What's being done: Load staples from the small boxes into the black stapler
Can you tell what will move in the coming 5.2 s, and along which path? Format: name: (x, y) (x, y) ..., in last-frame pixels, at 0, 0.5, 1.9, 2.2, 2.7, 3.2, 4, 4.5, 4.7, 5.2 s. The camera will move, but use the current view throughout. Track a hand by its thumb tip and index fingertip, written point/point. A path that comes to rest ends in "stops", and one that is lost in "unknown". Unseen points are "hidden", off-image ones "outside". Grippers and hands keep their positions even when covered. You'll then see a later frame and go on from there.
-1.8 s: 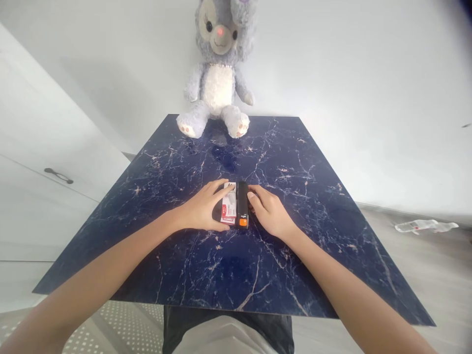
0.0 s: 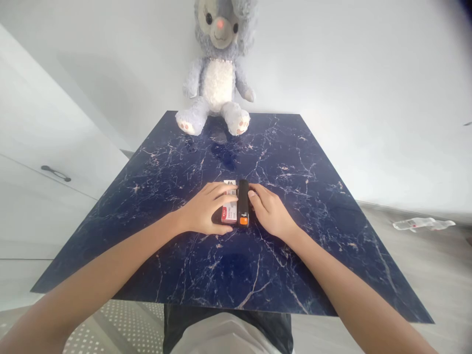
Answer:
black stapler with orange tip: (243, 203) (243, 203) (283, 176) (318, 168) (321, 173) (321, 173) (321, 173) (321, 173) (321, 173) (317, 166)
red and white staple box: (229, 209) (229, 206) (274, 186) (307, 176) stops
red and white staple box: (229, 221) (229, 220) (276, 198) (308, 186) stops
small white box with black picture: (230, 184) (230, 185) (271, 172) (305, 160) (298, 164) stops
left hand: (230, 227)/(241, 199) (228, 227)/(236, 182) (273, 205)/(279, 163) (304, 195)/(311, 154) (277, 182)/(287, 167) (267, 186)/(276, 173) (244, 205)/(254, 196) (244, 208)/(253, 206) (243, 209)/(251, 206) (184, 179)/(189, 175)
right hand: (252, 191)/(243, 189) (252, 191)/(243, 189) (292, 170)/(283, 174) (329, 160)/(319, 165) (291, 173)/(286, 169) (277, 178)/(274, 177) (257, 194)/(268, 201) (253, 197)/(264, 204) (258, 191)/(258, 195) (317, 167)/(319, 162)

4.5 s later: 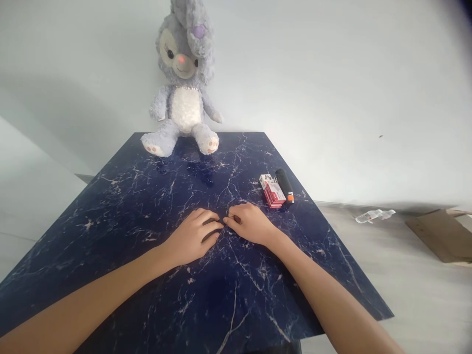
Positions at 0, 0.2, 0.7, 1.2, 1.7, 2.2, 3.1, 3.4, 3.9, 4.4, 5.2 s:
black stapler with orange tip: (285, 186) (285, 186) (281, 181) (178, 187) (91, 206) (106, 204) stops
red and white staple box: (275, 193) (275, 193) (275, 193) (177, 197) (104, 203) (106, 203) (70, 195) (77, 193) (97, 201) (105, 204) (100, 204)
red and white staple box: (277, 204) (277, 204) (277, 204) (173, 213) hidden hidden (57, 223) (57, 223) (57, 223) hidden hidden
red and white staple box: (277, 207) (277, 207) (277, 207) (177, 216) hidden hidden (98, 221) (98, 221) (98, 221) hidden hidden
small white box with black picture: (266, 180) (266, 180) (266, 180) (176, 184) (109, 190) stops
left hand: (217, 233)/(226, 228) (216, 233)/(224, 229) (148, 209)/(156, 203) (126, 206)/(133, 196) (116, 209)/(109, 191) (117, 210)/(111, 191) (82, 202)/(71, 186) (76, 201)/(82, 187) (95, 203)/(100, 192) (102, 204)/(108, 194) (98, 205)/(104, 194)
right hand: (226, 219)/(237, 225) (229, 213)/(230, 216) (281, 182)/(283, 176) (186, 186)/(189, 180) (127, 183)/(132, 176) unknown

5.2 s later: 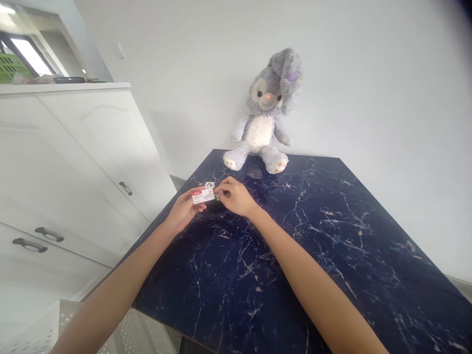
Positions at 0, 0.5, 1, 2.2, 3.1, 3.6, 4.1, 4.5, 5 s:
red and white staple box: (203, 196) (201, 195) (204, 195) (212, 191) (213, 192) (210, 190) (203, 193) (197, 189) (196, 191)
left hand: (202, 196)/(205, 189) (201, 195)/(204, 189) (202, 196)/(204, 189) (207, 198)/(208, 186) (209, 201)/(210, 188) (207, 198)/(207, 186) (201, 196)/(198, 193) (196, 195)/(194, 190) (210, 207)/(211, 194)
right hand: (222, 194)/(215, 193) (220, 198)/(212, 196) (219, 185)/(217, 193) (226, 182)/(226, 181) (223, 185)/(221, 184) (217, 188)/(214, 185) (240, 189)/(242, 184) (240, 193)/(242, 184) (237, 195)/(241, 183)

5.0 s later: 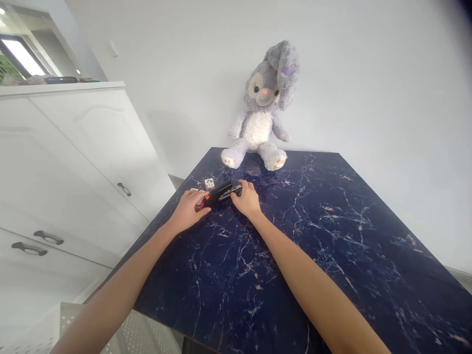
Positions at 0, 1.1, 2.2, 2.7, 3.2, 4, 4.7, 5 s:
left hand: (208, 206)/(209, 193) (208, 204)/(207, 194) (195, 200)/(198, 191) (199, 200)/(201, 196) (204, 202)/(205, 194) (212, 208)/(218, 204) (196, 198)/(200, 190) (191, 191)/(195, 187)
right hand: (235, 193)/(239, 181) (234, 197)/(231, 184) (233, 196)/(231, 184) (235, 194)/(233, 182) (236, 194)/(234, 182) (225, 193)/(227, 192) (226, 193)/(224, 185) (239, 195)/(236, 194)

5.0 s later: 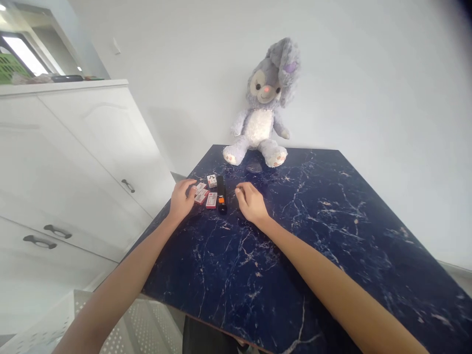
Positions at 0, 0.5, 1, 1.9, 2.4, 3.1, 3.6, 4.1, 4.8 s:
black stapler with orange tip: (221, 194) (221, 194) (221, 194) (221, 194) (221, 194) (221, 194) (221, 194) (221, 194) (229, 200)
red and white staple box: (200, 187) (200, 187) (200, 187) (200, 187) (200, 187) (200, 187) (200, 187) (200, 187) (231, 203)
red and white staple box: (201, 196) (201, 196) (201, 196) (201, 196) (201, 196) (201, 196) (201, 196) (201, 196) (227, 216)
small white box with black picture: (212, 181) (212, 181) (212, 181) (212, 181) (212, 181) (212, 181) (212, 181) (212, 181) (230, 179)
left hand: (194, 187)/(197, 183) (269, 240)/(281, 230) (266, 237)/(279, 229) (263, 237)/(275, 230) (262, 237)/(273, 230) (263, 237)/(275, 231) (263, 237)/(275, 231) (240, 204)/(248, 201) (229, 181)/(231, 177)
right hand: (240, 190)/(237, 189) (290, 239)/(286, 213) (283, 239)/(273, 217) (282, 238)/(271, 225) (285, 236)/(272, 225) stops

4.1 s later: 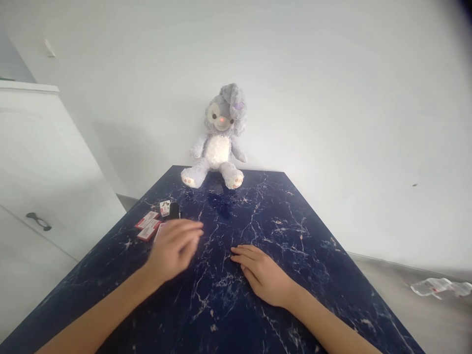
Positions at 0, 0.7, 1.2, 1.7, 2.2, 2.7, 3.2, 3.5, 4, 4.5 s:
black stapler with orange tip: (174, 211) (186, 230) (231, 300) (235, 289) (243, 260) (244, 261) (246, 257) (246, 257) (242, 258) (240, 258)
red and white staple box: (146, 219) (184, 237) (219, 253) (214, 245) (215, 241) stops
red and white staple box: (148, 230) (181, 253) (208, 273) (205, 261) (200, 255) (205, 247) (230, 285) (230, 294) stops
red and white staple box: (159, 232) (169, 238) (207, 283) stops
small white box with black picture: (165, 207) (184, 208) (240, 253) stops
left hand: (193, 238)/(202, 233) (185, 209)/(189, 203) (219, 246)/(224, 225) (203, 256)/(210, 237) (197, 259)/(205, 246) (196, 258)/(205, 243) (215, 282)/(226, 266) (213, 271)/(227, 251) (215, 263)/(221, 254) (214, 260)/(219, 256)
right hand: (246, 265)/(229, 258) (245, 267)/(230, 258) (241, 298)/(227, 265) (240, 297)/(244, 276) (246, 267)/(252, 255) (253, 272)/(254, 256) (239, 299)/(235, 292) (244, 299)/(247, 293) (256, 268)/(266, 265) (255, 267)/(259, 265)

